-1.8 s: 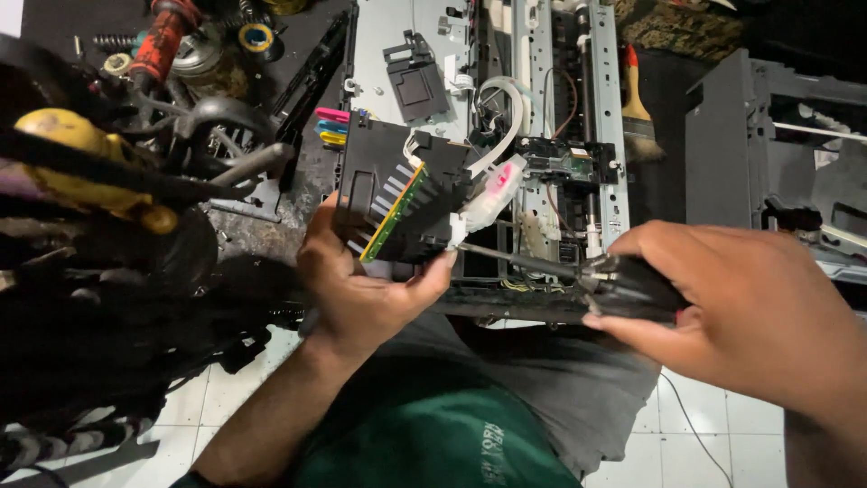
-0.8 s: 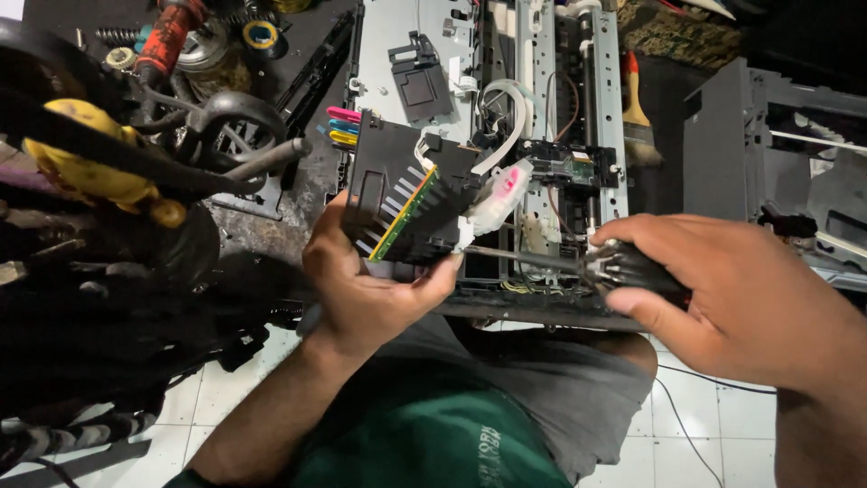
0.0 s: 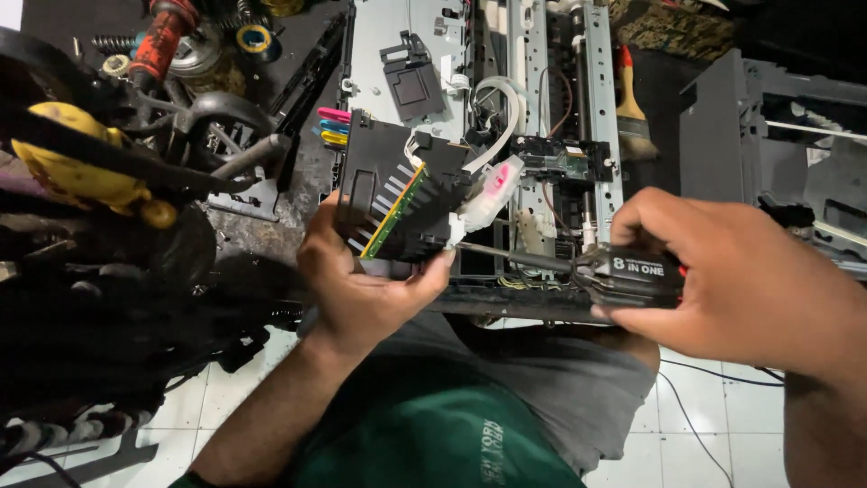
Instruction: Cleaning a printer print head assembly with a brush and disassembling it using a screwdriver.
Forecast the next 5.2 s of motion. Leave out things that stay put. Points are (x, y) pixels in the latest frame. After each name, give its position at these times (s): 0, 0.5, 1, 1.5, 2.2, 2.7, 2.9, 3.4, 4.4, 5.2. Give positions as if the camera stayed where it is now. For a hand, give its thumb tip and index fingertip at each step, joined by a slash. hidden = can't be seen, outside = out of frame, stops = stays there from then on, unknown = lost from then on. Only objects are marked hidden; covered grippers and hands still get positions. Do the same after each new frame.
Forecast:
black and red multi-bit screwdriver: (610, 272) (607, 274) (603, 271) (603, 262) (601, 266) (604, 306) (592, 298) (606, 307) (594, 299) (593, 307)
left hand: (443, 251)/(359, 206) (442, 251)/(366, 207) (443, 250)/(367, 207) (441, 250)/(363, 199) (439, 264)/(345, 198) (447, 256)/(375, 194) (441, 254)/(363, 187) (446, 260)/(371, 194) (441, 254)/(366, 200) (441, 259)/(348, 193)
right hand: (604, 332)/(625, 251) (600, 332)/(605, 253) (605, 293)/(573, 239) (610, 298)/(602, 238) (606, 299)/(586, 239) (604, 306)/(566, 292) (587, 346)/(607, 303) (602, 290)/(589, 322) (590, 354)/(605, 301) (592, 371)/(605, 304)

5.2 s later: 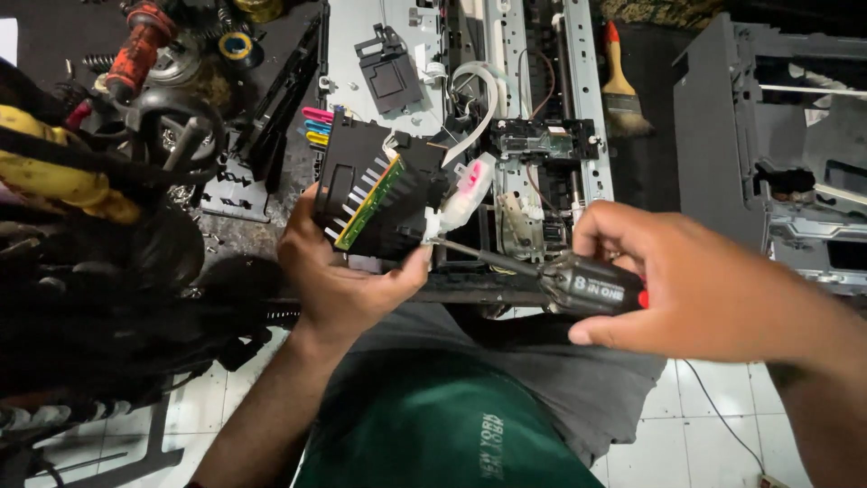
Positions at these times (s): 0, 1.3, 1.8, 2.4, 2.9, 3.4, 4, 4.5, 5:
black and red multi-bit screwdriver: (574, 282) (573, 264) (569, 281) (573, 264) (570, 267) (574, 259) (576, 263) (732, 311) (759, 341)
left hand: (421, 245)/(321, 185) (420, 242)/(351, 210) (423, 244)/(368, 203) (418, 238)/(347, 204) (421, 239)/(359, 211) (420, 239)/(354, 205) (422, 241)/(314, 192) (404, 228)/(343, 192) (401, 216)/(368, 204)
right hand: (576, 347)/(587, 279) (570, 303)/(572, 227) (575, 271)/(539, 271) (564, 303)/(567, 236) (564, 332)/(575, 261) (568, 294)/(565, 228) (565, 281)/(549, 248) (763, 302)/(701, 266) (839, 317)/(753, 270)

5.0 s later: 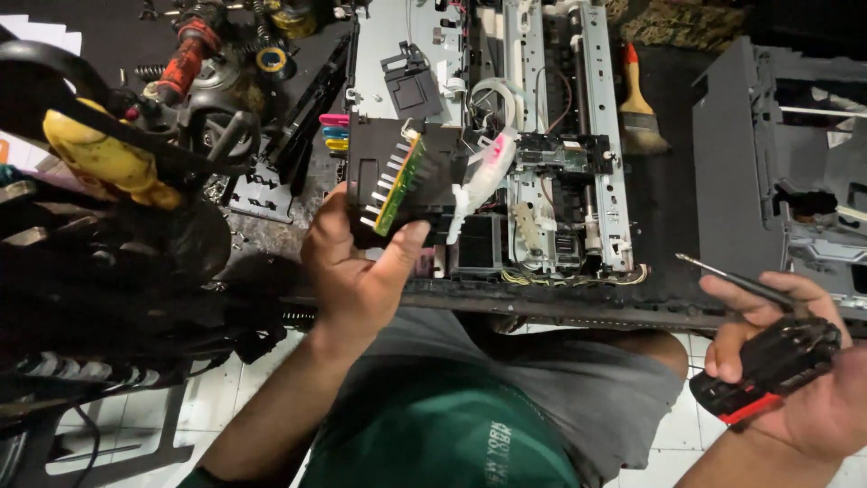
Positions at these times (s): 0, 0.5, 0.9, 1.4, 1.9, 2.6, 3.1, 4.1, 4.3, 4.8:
black print head assembly with green circuit board: (409, 179) (403, 180) (401, 170) (407, 166) (440, 253) (450, 246) (443, 234) (407, 179) stops
black and red multi-bit screwdriver: (772, 355) (737, 358) (694, 341) (586, 331) (473, 180) (359, 28) (350, 39) (544, 282) (552, 267) (521, 256)
left hand: (417, 216)/(386, 204) (422, 216)/(387, 217) (400, 199)/(378, 194) (401, 197)/(387, 184) (419, 296)/(423, 299) (415, 286)/(415, 287) (420, 282)/(406, 278) (382, 221)/(375, 191) (386, 218)/(377, 193) (389, 215)/(373, 191)
right hand: (855, 332)/(767, 283) (814, 342)/(753, 290) (716, 323)/(714, 282) (613, 296)/(583, 255) (627, 76)/(577, 66) (375, 94)/(387, 81) (367, 98)/(376, 94) (511, 273)/(532, 253) (495, 262)/(508, 254) (472, 236)/(479, 228)

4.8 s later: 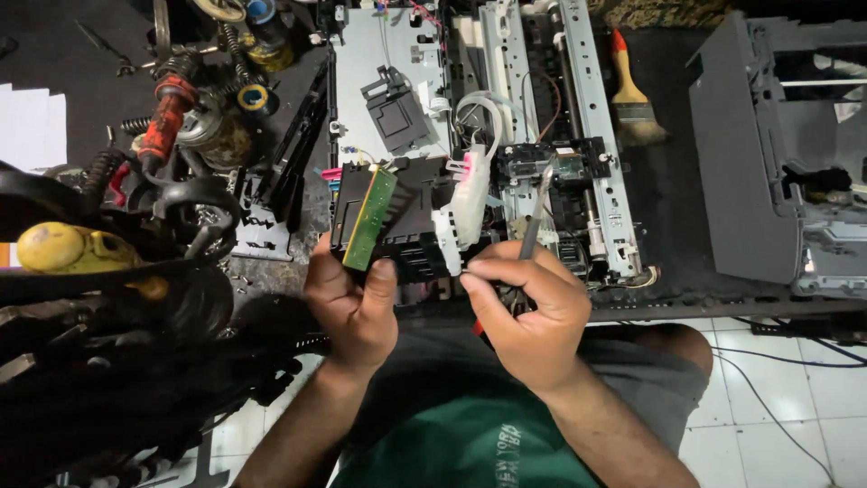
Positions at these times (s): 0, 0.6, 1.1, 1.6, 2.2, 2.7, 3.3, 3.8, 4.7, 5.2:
black print head assembly with green circuit board: (398, 220) (410, 233) (409, 234) (411, 228) (401, 218) (396, 215) (391, 212) (390, 209) (384, 215) (383, 215)
black and red multi-bit screwdriver: (518, 291) (534, 298) (532, 296) (532, 307) (525, 315) (514, 318) (552, 383) (579, 423) (506, 270) (504, 266)
left hand: (382, 257)/(364, 234) (415, 284)/(390, 265) (422, 292)/(388, 271) (449, 286)/(374, 264) (471, 283)/(338, 223) (458, 262)/(343, 215) (452, 265)/(335, 217) (451, 261)/(331, 220) (442, 268)/(330, 223) (440, 264)/(329, 220)
right hand: (466, 274)/(472, 267) (484, 274)/(487, 271) (487, 275)/(496, 269) (482, 284)/(491, 283) (477, 301)/(480, 297) (471, 304)/(473, 301) (552, 366)/(543, 344) (587, 434)/(544, 358) (536, 284)/(516, 264) (528, 280)/(514, 255)

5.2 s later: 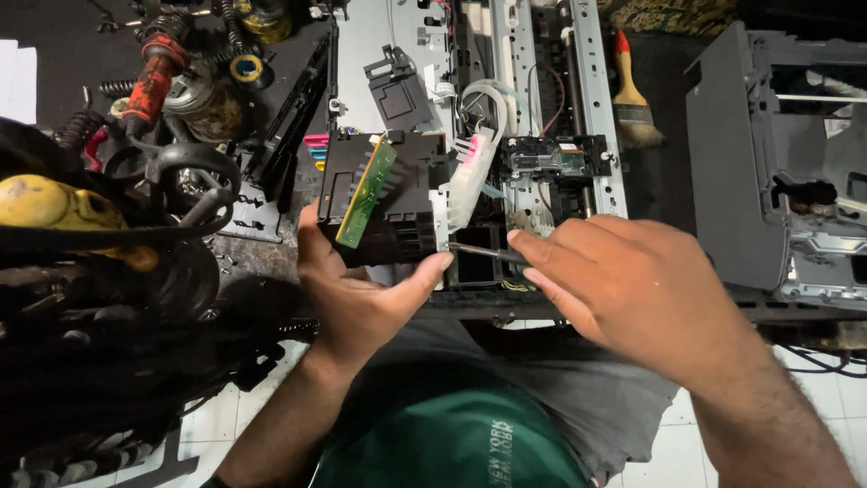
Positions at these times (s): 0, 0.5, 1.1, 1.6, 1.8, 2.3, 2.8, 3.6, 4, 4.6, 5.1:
black print head assembly with green circuit board: (386, 197) (388, 197) (385, 197) (384, 196) (386, 198) (390, 200) (387, 192) (385, 206) (381, 193) (379, 208) (369, 216)
black and red multi-bit screwdriver: (509, 256) (529, 258) (505, 238) (505, 240) (503, 235) (604, 320) (572, 338) (556, 324) (600, 368) (526, 392) (409, 367)
left hand: (442, 251)/(329, 198) (441, 251)/(331, 200) (441, 249)/(333, 198) (439, 249)/(333, 196) (440, 252)/(340, 194) (447, 258)/(343, 195) (442, 245)/(328, 194) (435, 254)/(337, 214) (398, 238)/(339, 197) (379, 242)/(356, 220) (370, 246)/(354, 248)
right hand: (533, 272)/(521, 245) (571, 281)/(567, 253) (542, 250)/(532, 227) (527, 255)/(550, 243) (520, 248)/(530, 245) (509, 242)/(526, 282) (511, 250)/(527, 292) (511, 240)/(510, 278) (611, 287)/(592, 309) (506, 397)/(504, 389) (401, 374)/(382, 367)

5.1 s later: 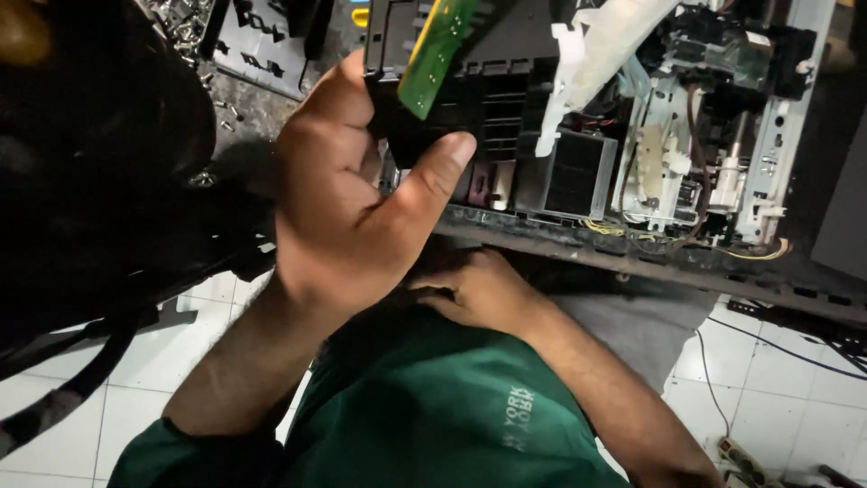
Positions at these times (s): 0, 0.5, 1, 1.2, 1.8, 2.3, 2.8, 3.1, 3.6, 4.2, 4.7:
black print head assembly with green circuit board: (467, 75) (476, 55) (478, 62) (474, 55) (472, 54) (465, 53) (461, 56) (460, 57) (485, 58) (503, 44) (519, 58)
black and red multi-bit screwdriver: (436, 291) (490, 304) (632, 253) (602, 230) (550, 224) (553, 221) (594, 190) (590, 203) (597, 273) (617, 294) (622, 286)
left hand: (458, 129)/(429, 127) (438, 151)/(409, 121) (431, 154)/(409, 94) (432, 140)/(417, 79) (434, 138)/(412, 73) (429, 139)/(391, 80) (429, 146)/(391, 71) (456, 154)/(368, 74) (553, 163)/(410, 41) (537, 168)/(400, 8) (531, 190)/(423, 11)
right hand: (425, 297)/(405, 285) (460, 303)/(458, 302) (606, 195)/(620, 186) (601, 147)/(593, 147) (570, 127)/(572, 125) (575, 127)/(568, 145) (572, 139)/(563, 165) (565, 152)/(554, 169) (586, 193)/(562, 168) (594, 242)/(562, 173) (596, 233)/(546, 192)

